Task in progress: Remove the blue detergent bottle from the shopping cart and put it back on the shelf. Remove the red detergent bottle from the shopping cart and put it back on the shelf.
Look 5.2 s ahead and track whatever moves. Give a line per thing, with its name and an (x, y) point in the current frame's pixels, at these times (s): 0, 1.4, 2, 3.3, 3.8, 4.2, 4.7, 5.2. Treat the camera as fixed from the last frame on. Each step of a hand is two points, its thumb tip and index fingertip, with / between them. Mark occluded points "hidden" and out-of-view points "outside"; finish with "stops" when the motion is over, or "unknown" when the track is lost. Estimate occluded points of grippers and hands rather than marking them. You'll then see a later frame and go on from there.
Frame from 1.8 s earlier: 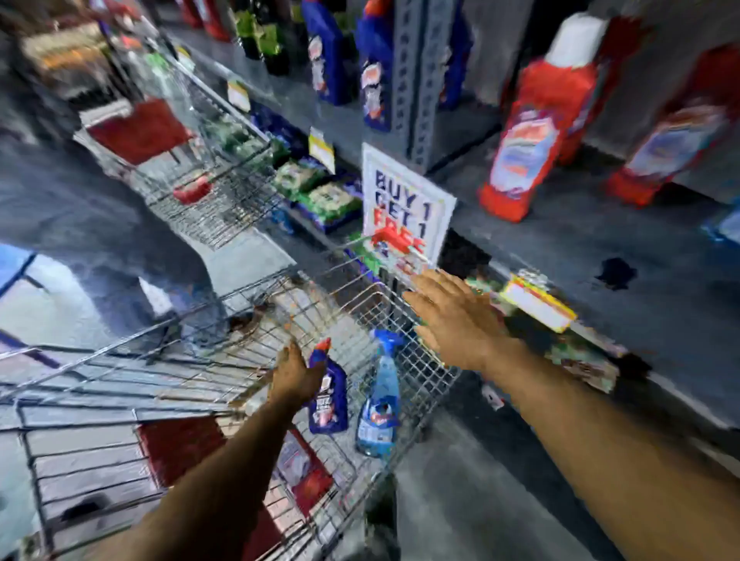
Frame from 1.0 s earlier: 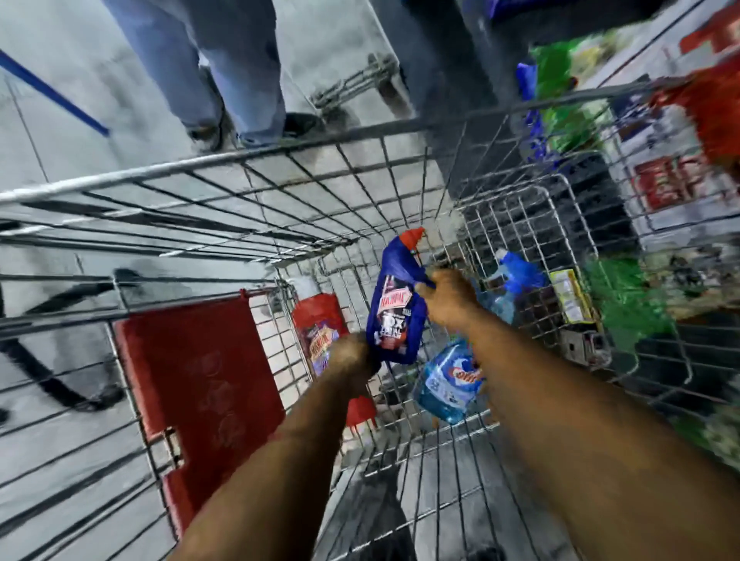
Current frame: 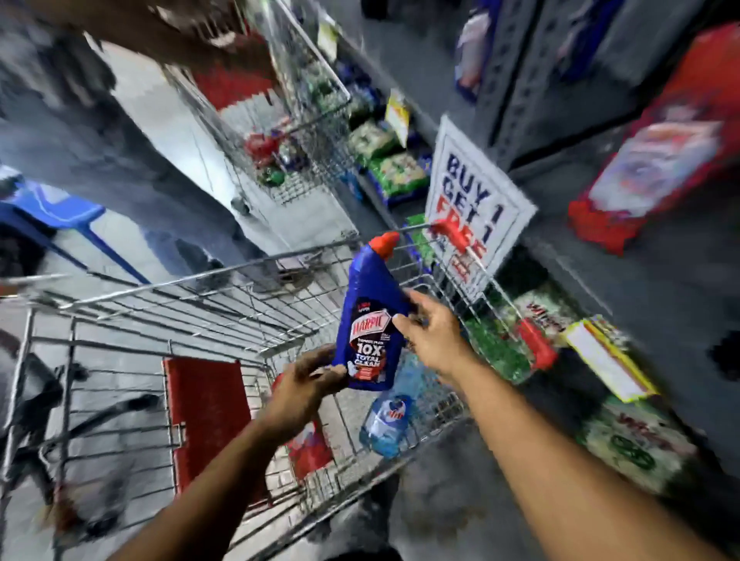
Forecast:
red Harpic detergent bottle: (304, 437) hidden hidden (303, 416) (315, 414) (332, 352) (515, 334) outside
left hand: (348, 372)/(355, 357) outside outside (311, 459)/(311, 453) (305, 462)/(314, 445) (310, 412)/(315, 408) (451, 442)/(450, 394) (720, 397)/(675, 340)

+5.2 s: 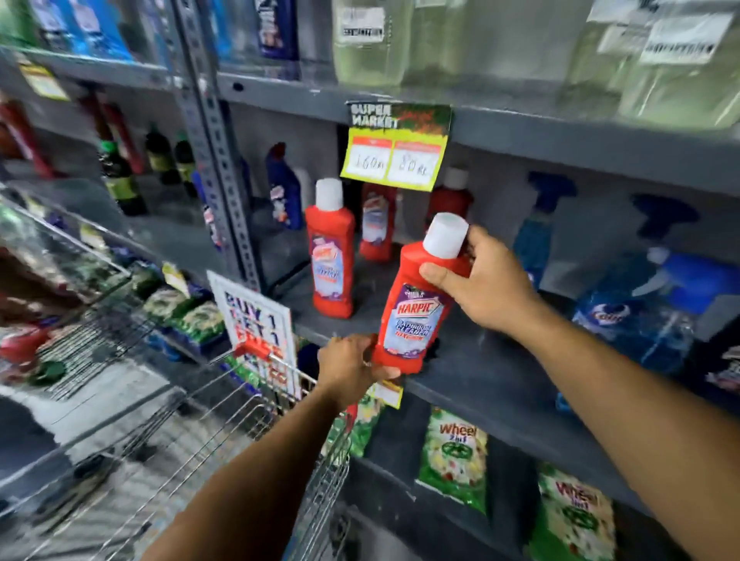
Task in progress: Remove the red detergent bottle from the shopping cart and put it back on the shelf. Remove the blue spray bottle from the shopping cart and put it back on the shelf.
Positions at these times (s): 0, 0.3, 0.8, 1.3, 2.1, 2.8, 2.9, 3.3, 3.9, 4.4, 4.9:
red Harpic detergent bottle: (419, 298) (408, 274) stops
blue Colin spray bottle: (270, 519) (270, 519) (270, 519) (270, 519) (248, 510) (310, 396) (352, 393) (505, 339) (527, 314) (506, 312) (508, 310)
left hand: (403, 370)/(383, 351) (395, 338)/(379, 325) (321, 353)/(319, 349) outside outside (281, 507)/(272, 460) (328, 498)/(320, 455) (469, 419)/(459, 383) (488, 379)/(481, 350) (443, 357)/(460, 347) (445, 358)/(455, 347)
right hand: (422, 267)/(437, 232) (402, 241)/(424, 222) (379, 276)/(418, 229) (244, 445)/(260, 431) (235, 470)/(255, 467) (302, 366)/(322, 333) (349, 359)/(367, 324) (514, 321)/(530, 294) (521, 296)/(550, 272) (503, 384)/(514, 360) (506, 379)/(520, 357)

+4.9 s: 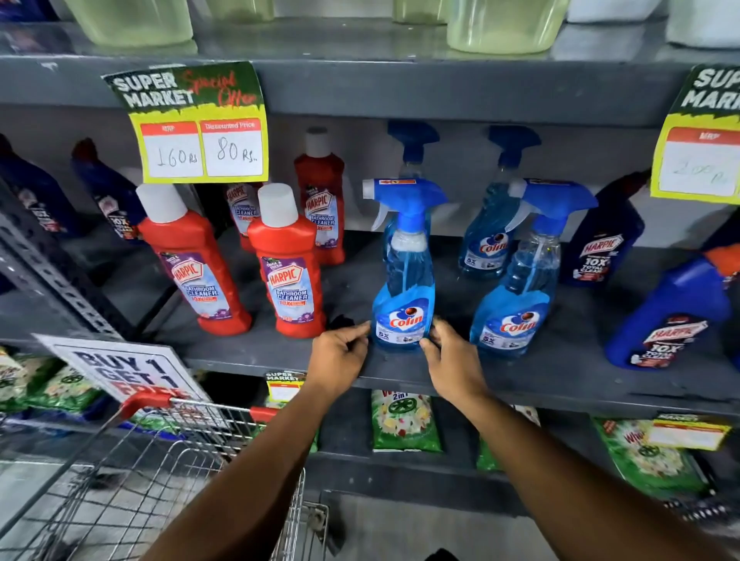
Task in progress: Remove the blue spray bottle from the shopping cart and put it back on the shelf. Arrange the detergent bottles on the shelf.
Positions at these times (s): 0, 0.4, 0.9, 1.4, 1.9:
red Harpic detergent bottle: (288, 266) (288, 266) (305, 269) stops
left hand: (362, 340)/(369, 325) (274, 348)/(257, 321) (282, 357)/(292, 310) (296, 382)/(304, 341) (476, 368)/(478, 325)
right hand: (423, 340)/(429, 314) (333, 350)/(338, 313) (321, 339)/(337, 305) (357, 378)/(361, 342) (517, 369)/(525, 319)

